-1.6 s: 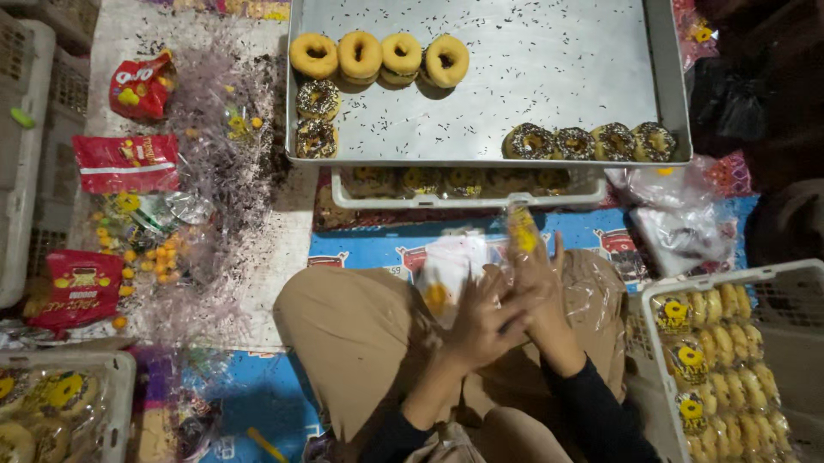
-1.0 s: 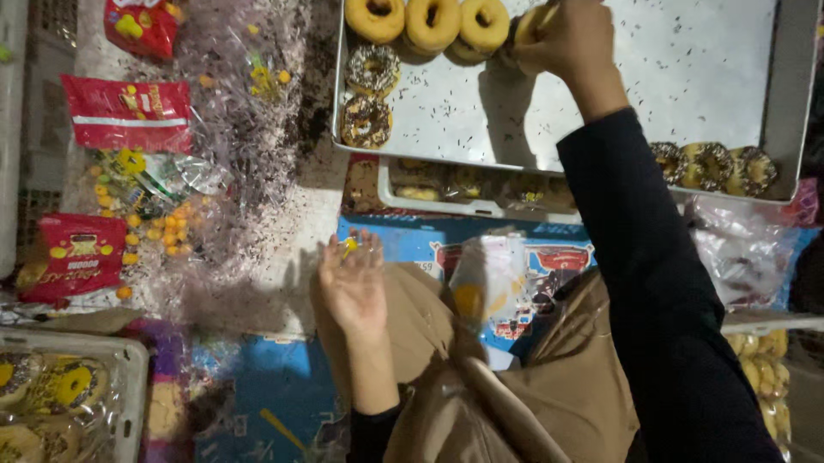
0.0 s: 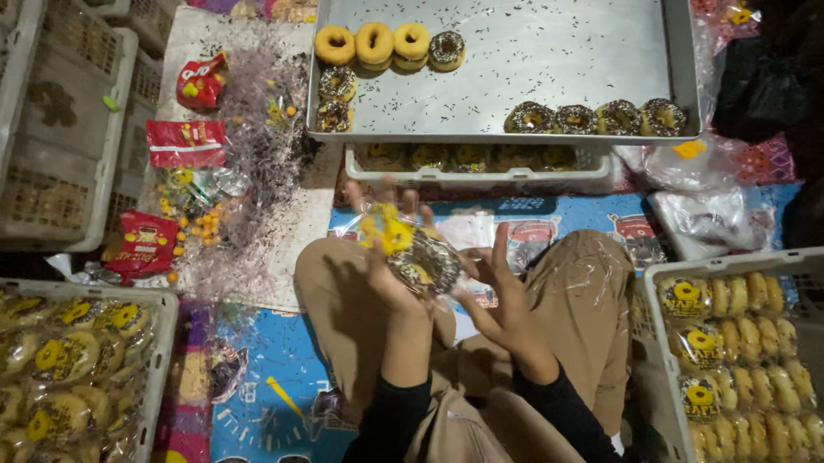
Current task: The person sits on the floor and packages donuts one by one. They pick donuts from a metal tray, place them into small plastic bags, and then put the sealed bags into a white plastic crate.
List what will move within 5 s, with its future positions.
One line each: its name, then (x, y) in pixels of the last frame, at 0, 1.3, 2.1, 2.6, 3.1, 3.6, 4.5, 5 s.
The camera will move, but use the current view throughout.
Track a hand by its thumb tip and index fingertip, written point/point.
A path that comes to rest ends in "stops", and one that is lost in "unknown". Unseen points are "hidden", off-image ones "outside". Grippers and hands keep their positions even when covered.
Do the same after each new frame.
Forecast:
chocolate sprinkle donut: (422, 262) (471, 279) (385, 314) (393, 286) (386, 274) (394, 228) stops
clear bag with yellow logo: (402, 244) (468, 279) (385, 315) (394, 284) (386, 277) (394, 228) stops
clear bag with yellow logo: hidden hidden hidden hidden hidden (462, 236) (372, 207) (350, 204)
left hand: (382, 241)/(354, 187) (467, 312)/(472, 295) (361, 295)/(358, 294) (367, 229)/(370, 236) (363, 268)/(359, 266) (458, 255)/(445, 234) (333, 202)/(347, 193) (326, 198)/(340, 191)
right hand: (450, 290)/(497, 228) (490, 327)/(484, 302) (391, 325)/(387, 302) (410, 236)/(407, 240) (432, 265)/(439, 270) (465, 242)/(470, 240) (412, 240)/(390, 230) (437, 75)/(446, 19)

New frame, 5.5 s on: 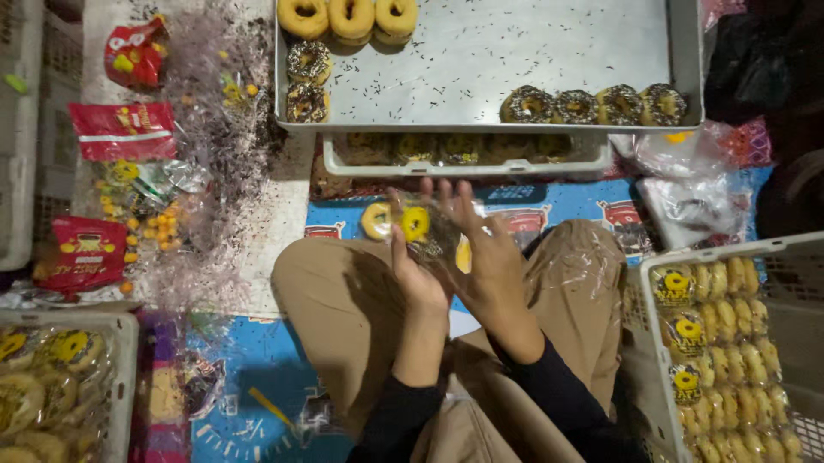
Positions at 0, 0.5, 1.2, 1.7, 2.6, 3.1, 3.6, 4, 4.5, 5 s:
chocolate sprinkle donut: (435, 235) (500, 344) (427, 329) (372, 288) (385, 216) stops
chocolate sprinkle donut: (528, 105) (528, 105) (528, 105) (528, 105) (528, 105) (528, 105) (528, 105) (461, 83) (442, 260) (429, 268)
chocolate sprinkle donut: (575, 108) (575, 108) (575, 108) (575, 108) (575, 108) (575, 108) (542, 103) (536, 106) stops
clear bag with yellow logo: (424, 229) (497, 337) (424, 324) (372, 288) (385, 216) stops
clear bag with yellow logo: hidden hidden hidden hidden (512, 201) (383, 223) (370, 235) (369, 235) (404, 246) (412, 276)
left hand: (389, 226)/(401, 198) (480, 283)/(496, 285) (421, 285)/(417, 281) (358, 295)/(349, 297) (503, 249)/(501, 241) (359, 206)/(355, 198) (347, 216)/(340, 202) (337, 217)/(342, 202) (378, 235)/(387, 212) (440, 289)/(435, 218)
right hand: (443, 255)/(476, 180) (517, 312)/(514, 256) (526, 258)/(521, 222) (398, 292)/(399, 302) (486, 243)/(497, 201) (601, 101)/(572, 71) (542, 116)/(511, 58) (466, 107)/(446, 35) (445, 286)/(512, 210) (474, 298)/(544, 242)

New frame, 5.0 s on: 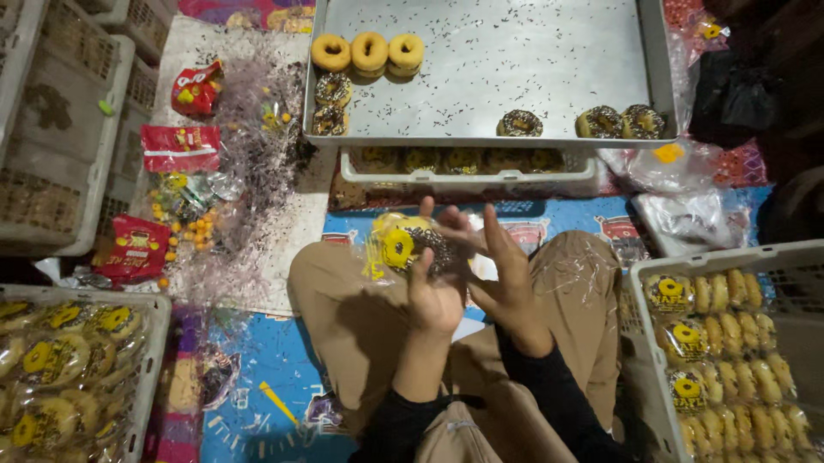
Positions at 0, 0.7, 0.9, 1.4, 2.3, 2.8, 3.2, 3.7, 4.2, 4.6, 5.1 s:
chocolate sprinkle donut: (422, 252) (547, 291) (497, 274) (503, 269) (438, 310) (440, 280) (412, 279) (427, 278) (385, 298) (360, 278) (397, 230)
clear bag with yellow logo: (404, 248) (546, 291) (496, 273) (501, 269) (436, 311) (439, 281) (414, 281) (427, 279) (385, 296) (360, 279) (397, 230)
left hand: (426, 255)/(426, 203) (494, 285)/(480, 278) (513, 313)/(510, 263) (496, 295)/(490, 285) (448, 297)/(444, 288) (446, 293)/(441, 289) (418, 298)/(425, 291) (424, 291)/(423, 270) (356, 244)/(357, 245) (352, 275)/(341, 284) (386, 226)/(372, 218)
right hand: (458, 270)/(510, 208) (557, 265)/(559, 226) (546, 285)/(539, 251) (551, 282)/(545, 260) (540, 211)/(548, 202) (477, 304)/(462, 294) (532, 230)/(534, 228) (440, 298)/(435, 285) (490, 260)/(483, 241) (387, 268)/(382, 274) (462, 253)/(466, 238)

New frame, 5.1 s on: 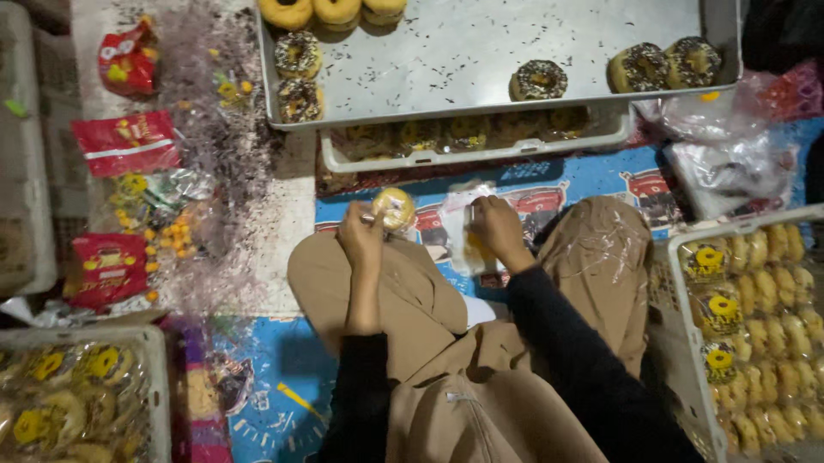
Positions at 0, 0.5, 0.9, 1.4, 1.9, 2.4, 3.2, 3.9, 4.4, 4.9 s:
chocolate sprinkle donut: (538, 81) (538, 81) (538, 81) (485, 84) (447, 238) (457, 277) (474, 353) (450, 354) (368, 273) (459, 268)
clear bag with yellow logo: (471, 231) (467, 231) (533, 200) (366, 212) (396, 220) (432, 267) (473, 352) (449, 353) (368, 272) (459, 268)
left hand: (381, 214)/(364, 206) (449, 227)/(408, 185) (489, 257)/(470, 216) (338, 213)/(350, 202) (369, 219)/(387, 189) (393, 260)/(374, 211) (444, 296)/(449, 280) (441, 371)/(442, 371) (354, 287)/(348, 288) (409, 254)/(397, 228)
right hand: (467, 230)/(470, 213) (469, 239)/(472, 239) (483, 258)/(502, 202) (475, 101)/(493, 48) (437, 258)/(483, 172) (463, 313)/(541, 233) (486, 327)/(471, 288) (531, 239)/(533, 226) (399, 267)/(394, 274) (452, 284)/(452, 256)

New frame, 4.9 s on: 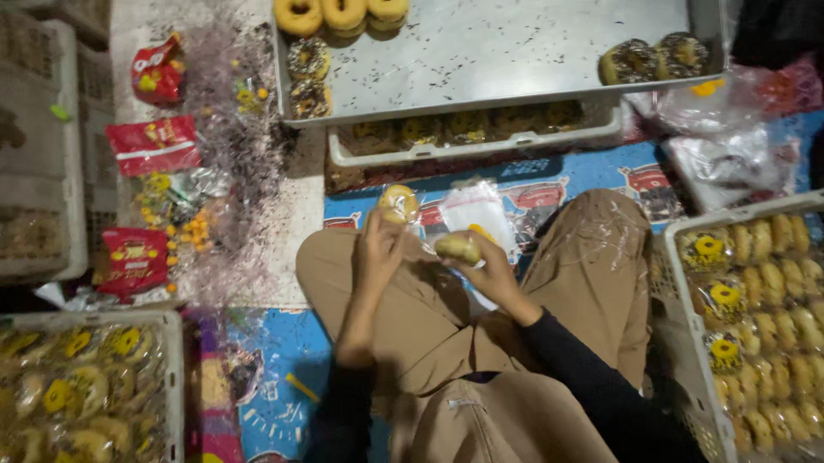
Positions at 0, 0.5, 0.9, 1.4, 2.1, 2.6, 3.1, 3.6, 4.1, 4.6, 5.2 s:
chocolate sprinkle donut: hidden hidden hidden hidden (469, 223) (651, 314) hidden hidden hidden hidden hidden
chocolate sprinkle donut: hidden (405, 204) (405, 204) (406, 206) (457, 215) (666, 332) (756, 432) (755, 455) stops
chocolate sprinkle donut: (398, 205) (439, 234) (550, 297) hidden hidden (751, 394) (751, 394) hidden hidden hidden hidden
chocolate sprinkle donut: (457, 248) (504, 259) (605, 318) (719, 387) (722, 389) stops
clear bag with yellow logo: hidden hidden hidden hidden (469, 223) (651, 314) hidden hidden hidden hidden hidden
clear bag with yellow logo: hidden (405, 204) (405, 204) (406, 206) (457, 215) (669, 334) (756, 432) (755, 455) stops
clear bag with yellow logo: (398, 205) (438, 236) (550, 297) hidden hidden (751, 394) (751, 394) hidden hidden hidden hidden
clear bag with yellow logo: (457, 248) (500, 260) (595, 318) (718, 387) (722, 389) stops
clear bag with yellow logo: hidden hidden hidden hidden hidden hidden hidden (486, 225) (458, 236) (459, 242) (497, 222)
left hand: (410, 237)/(398, 212) (442, 252)/(446, 209) (581, 292)/(602, 280) (425, 231)/(406, 199) (474, 247)/(470, 200) (551, 338)/(560, 330) (615, 334)/(615, 321) (438, 273)/(428, 262) (561, 319)/(536, 321) (555, 400)/(556, 395) (457, 200)/(463, 189)
right hand: (451, 264)/(450, 237) (491, 271)/(498, 231) (585, 333)/(621, 276) (693, 392)/(740, 362) (691, 345)/(723, 317) (650, 340)/(685, 300) (726, 443)/(776, 430) (527, 223)/(525, 207) (460, 231)/(457, 220) (449, 210)/(451, 210) (483, 279)/(475, 228)

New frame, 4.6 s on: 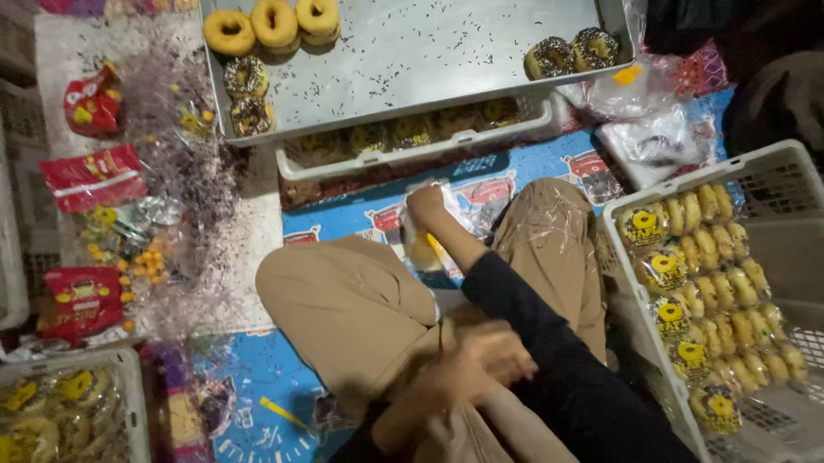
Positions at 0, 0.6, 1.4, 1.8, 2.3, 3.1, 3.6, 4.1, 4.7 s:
chocolate sprinkle donut: (550, 59) (550, 59) (409, 117) (432, 230) (363, 226) (457, 266) (440, 278) (408, 271) (341, 285)
clear bag with yellow logo: (426, 238) (451, 211) (337, 197) (391, 227) (363, 236) (457, 282) (440, 294) (407, 283) (339, 286)
left hand: (520, 374)/(522, 369) (412, 195)/(418, 183) (310, 193)/(318, 181) (360, 218)/(363, 198) (382, 239)/(378, 190) (454, 310)/(443, 285) (432, 323)/(435, 308) (404, 318)/(405, 299) (320, 292)/(318, 296)
right hand: (413, 208)/(415, 208) (445, 268)/(431, 219) (422, 132)/(445, 48) (440, 258)/(499, 205) (454, 247)/(466, 201) (480, 265)/(462, 256) (458, 302)/(449, 297) (439, 252)/(435, 233) (362, 270)/(363, 278)

